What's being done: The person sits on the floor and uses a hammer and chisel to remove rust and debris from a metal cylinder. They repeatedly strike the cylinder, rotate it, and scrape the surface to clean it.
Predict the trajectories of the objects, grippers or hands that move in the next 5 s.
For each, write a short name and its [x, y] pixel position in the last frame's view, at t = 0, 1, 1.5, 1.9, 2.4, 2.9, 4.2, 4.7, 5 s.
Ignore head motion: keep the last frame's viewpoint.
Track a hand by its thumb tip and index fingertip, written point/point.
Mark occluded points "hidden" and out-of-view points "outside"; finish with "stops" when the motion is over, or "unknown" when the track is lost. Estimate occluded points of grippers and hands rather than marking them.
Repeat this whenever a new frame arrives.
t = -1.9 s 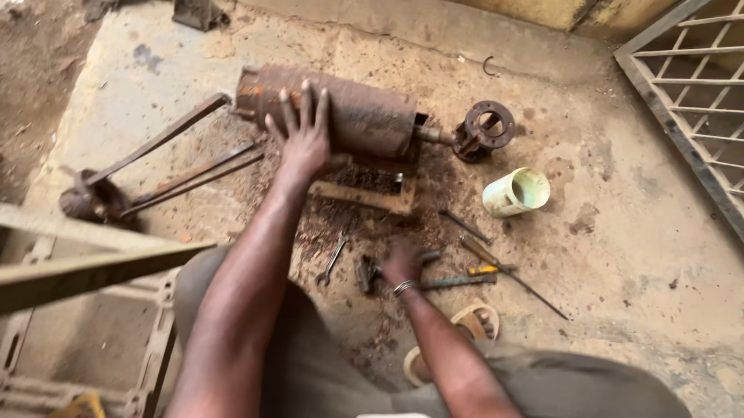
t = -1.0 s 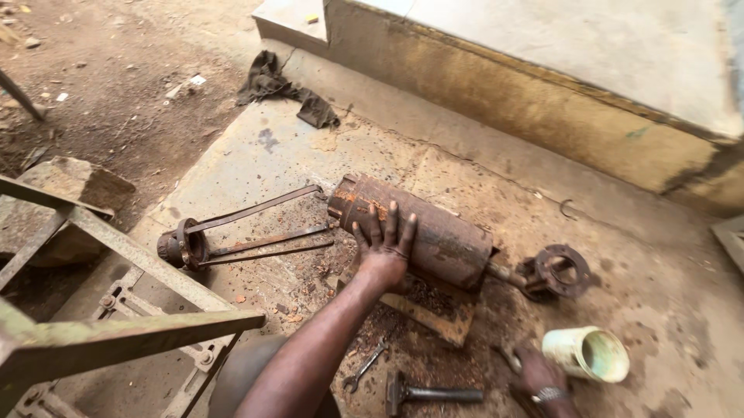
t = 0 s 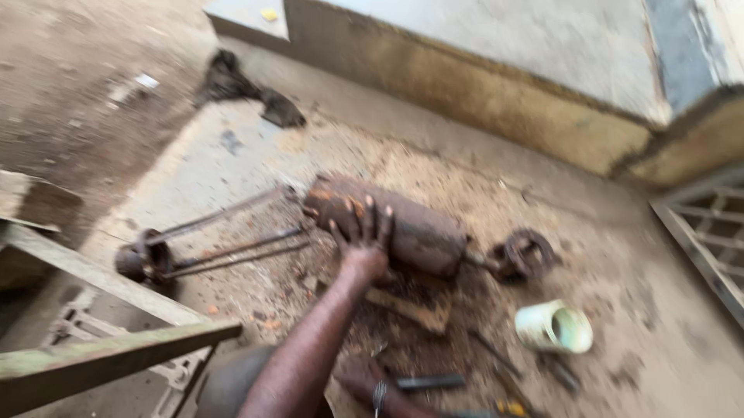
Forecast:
rusty metal cylinder: [389, 228] [387, 227] [379, 238] [390, 239] [393, 242] [387, 238] [392, 228] [415, 235] [431, 233]
left hand: [397, 280]/[387, 208] [323, 180]/[311, 183] [301, 194]/[302, 195] [310, 201]/[315, 194] [307, 196]/[307, 195] [311, 180]/[312, 191] [313, 165]/[320, 177] [286, 177]/[352, 185] [323, 185]/[356, 186]
right hand: [333, 379]/[327, 377] [506, 268]/[500, 265] [489, 255]/[483, 255] [481, 257]/[480, 275] [484, 289]/[487, 277] [472, 280]/[472, 261] [478, 259]/[486, 227] [465, 260]/[490, 209] [452, 255]/[474, 204]

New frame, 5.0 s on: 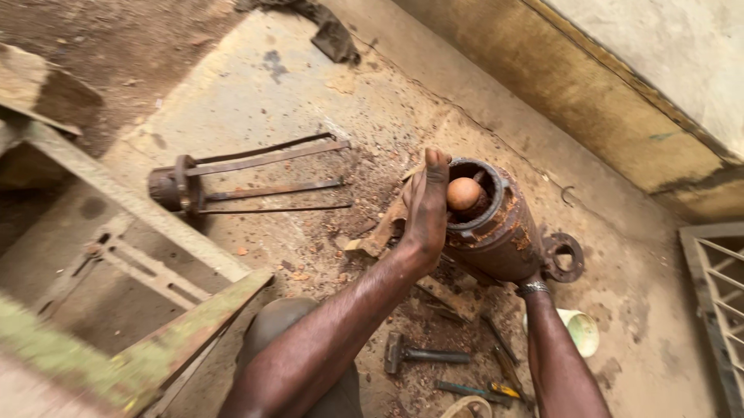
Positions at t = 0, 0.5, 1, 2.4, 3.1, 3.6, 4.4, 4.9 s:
rusty metal cylinder: [491, 223] [503, 229] [474, 228] [512, 249] [543, 233] [546, 223] [542, 218] [502, 227]
rusty metal stand: [395, 238] [395, 238] [395, 238] [395, 238] [395, 238] [395, 238] [429, 228] [422, 248]
left hand: [427, 163]/[435, 160] [454, 181]/[451, 169] [430, 163]/[398, 163] [453, 312]/[407, 280] [461, 266]/[458, 258] [482, 252]/[437, 224] [433, 198]/[384, 213] [391, 227]/[399, 223]
right hand: [488, 241]/[528, 197] [485, 237]/[527, 196] [497, 237]/[551, 207] [548, 154]/[567, 135] [489, 249]/[528, 223] [512, 235]/[538, 209] [486, 227]/[546, 197] [505, 290]/[515, 230]

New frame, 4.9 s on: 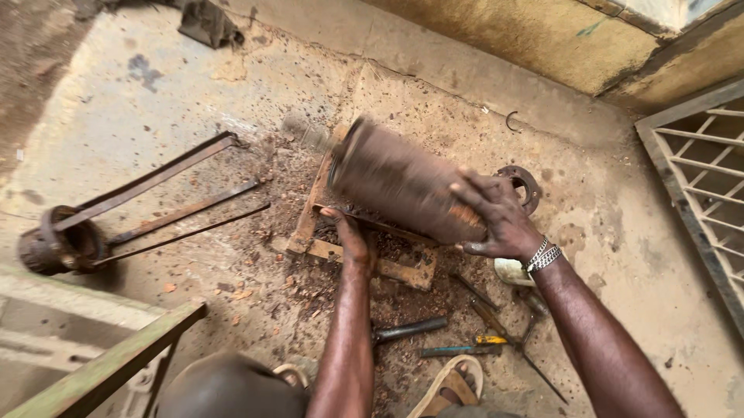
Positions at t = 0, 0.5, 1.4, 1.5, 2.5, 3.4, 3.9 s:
rusty metal cylinder: [409, 188] [387, 127] [397, 159] [406, 163] [446, 198] stops
rusty metal stand: [360, 226] [341, 190] [330, 177] [336, 177] [349, 186] [356, 186] [354, 182]
left hand: [321, 215]/[340, 205] [307, 155]/[309, 155] [356, 233]/[325, 193] [372, 234]/[339, 206] [376, 220]/[358, 197] [382, 232]/[369, 210] [397, 233]/[380, 197]
right hand: [454, 246]/[446, 181] [419, 208]/[446, 158] [391, 150]/[421, 136] [417, 158]/[422, 155] [421, 329]/[426, 327] [470, 336]/[472, 315] [466, 326]/[467, 318]

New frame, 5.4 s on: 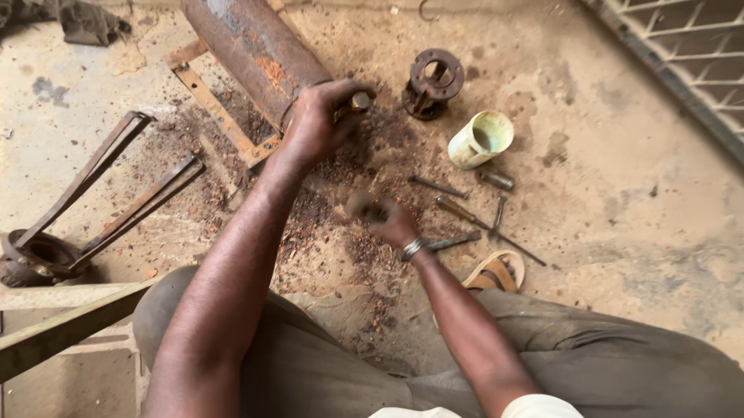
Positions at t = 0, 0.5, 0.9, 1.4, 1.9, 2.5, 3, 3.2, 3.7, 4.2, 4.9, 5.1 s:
club hammer: [366, 209] [451, 58] [380, 90] [397, 64] [417, 34] [452, 53] [427, 79] [478, 55] [426, 75] [414, 85] [436, 74] [430, 78]
yellow chisel: [358, 104] [353, 108] [342, 114] [347, 100] [347, 96] [336, 87] [354, 113] [352, 111] [324, 77] [355, 111] [322, 75] [336, 82]
left hand: [365, 110]/[372, 93] [357, 116]/[360, 102] [359, 110]/[359, 106] [351, 105]/[352, 98] [352, 103]/[354, 93] [344, 98]/[343, 88] [358, 116]/[359, 106] [358, 114]/[357, 108] [338, 86]/[332, 77] [358, 117]/[360, 101] [336, 87]/[331, 79] [344, 94]/[342, 86]
right hand: [363, 219]/[370, 209] [454, 91]/[456, 52] [387, 113]/[389, 96] [398, 96]/[401, 78] [413, 78]/[400, 74] [442, 86]/[425, 80] [418, 112]/[409, 102] [473, 106]/[451, 102] [411, 109]/[413, 98] [403, 123]/[400, 106] [415, 119]/[423, 89] [409, 120]/[412, 97]

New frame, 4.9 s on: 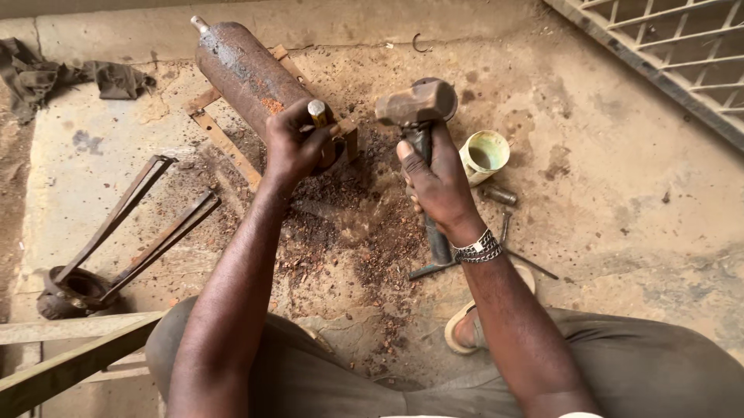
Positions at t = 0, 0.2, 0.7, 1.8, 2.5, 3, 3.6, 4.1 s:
club hammer: [416, 109] [411, 112] [644, 89] [514, 89] [412, 123] [409, 142] [531, 21] [392, 107]
yellow chisel: [319, 115] [331, 120] [346, 141] [347, 138] [342, 187] [391, 266] [397, 265] [397, 265]
left hand: [334, 123]/[330, 116] [342, 128]/[340, 121] [358, 143]/[354, 135] [355, 142]/[356, 128] [339, 195]/[344, 182] [399, 252]/[393, 248] [316, 166]/[330, 151] [314, 164]/[330, 167]
right hand: [403, 149]/[409, 121] [397, 150]/[401, 129] [554, 163]/[535, 114] [504, 159]/[477, 143] [398, 154]/[399, 155] [398, 169]/[402, 165] [507, 95]/[508, 62] [389, 136]/[392, 130]

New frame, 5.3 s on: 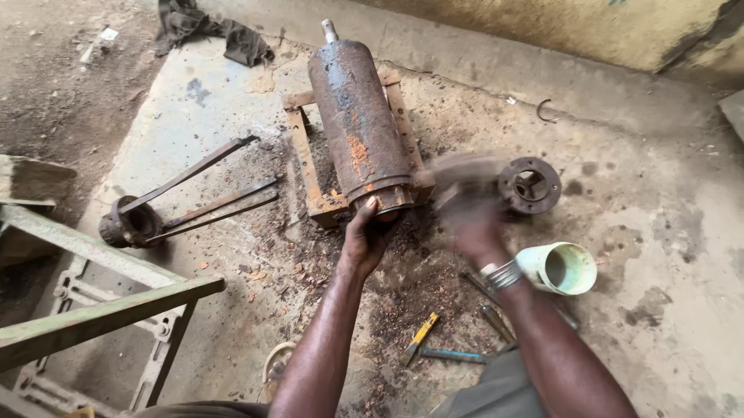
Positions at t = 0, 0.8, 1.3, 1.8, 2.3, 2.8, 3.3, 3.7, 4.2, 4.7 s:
club hammer: [463, 176] [467, 165] [414, 170] [494, 165] [445, 190] [458, 188] [462, 193] [454, 187] [489, 172] [535, 158]
left hand: [374, 208]/[384, 200] [364, 187]/[382, 179] [356, 185]/[374, 187] [384, 199]/[391, 193] [381, 200]/[392, 192] [384, 200]/[396, 191] [384, 201]/[399, 193] [385, 201]/[400, 190] [386, 204]/[399, 190] [389, 203]/[405, 194]
right hand: [454, 192]/[456, 188] [461, 196]/[473, 177] [419, 195]/[429, 194] [471, 185]/[476, 182] [461, 217]/[469, 208] [482, 216]/[486, 180] [478, 210]/[478, 188] [472, 210]/[483, 195] [485, 199]/[494, 177] [500, 173]/[510, 174]

